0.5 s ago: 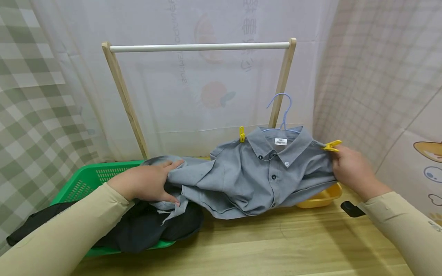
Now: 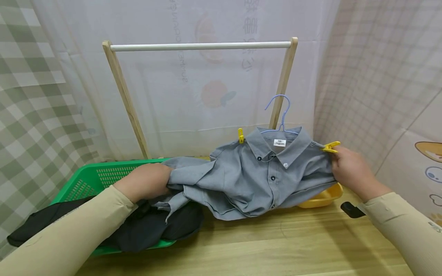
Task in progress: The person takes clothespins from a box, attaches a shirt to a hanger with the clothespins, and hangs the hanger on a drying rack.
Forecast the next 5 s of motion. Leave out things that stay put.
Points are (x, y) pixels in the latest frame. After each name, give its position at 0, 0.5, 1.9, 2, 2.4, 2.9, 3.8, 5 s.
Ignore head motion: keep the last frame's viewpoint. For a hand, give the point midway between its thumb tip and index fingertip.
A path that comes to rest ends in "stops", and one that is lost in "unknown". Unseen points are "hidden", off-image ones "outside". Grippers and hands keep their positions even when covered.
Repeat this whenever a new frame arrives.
gray shirt pinned on blue hanger: (250, 177) (250, 177) (264, 172) stops
left hand: (172, 191) (173, 179) (200, 163) (193, 166) (186, 169) (186, 159) (219, 156) (158, 121)

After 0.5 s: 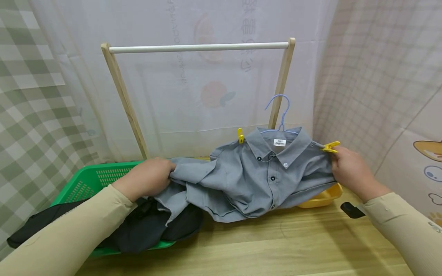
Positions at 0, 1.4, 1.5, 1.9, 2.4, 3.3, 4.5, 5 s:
gray shirt pinned on blue hanger: (250, 178) (263, 172) stops
left hand: (173, 180) (200, 164) (193, 166) (186, 170) (186, 159) (218, 157) (158, 123) (134, 115)

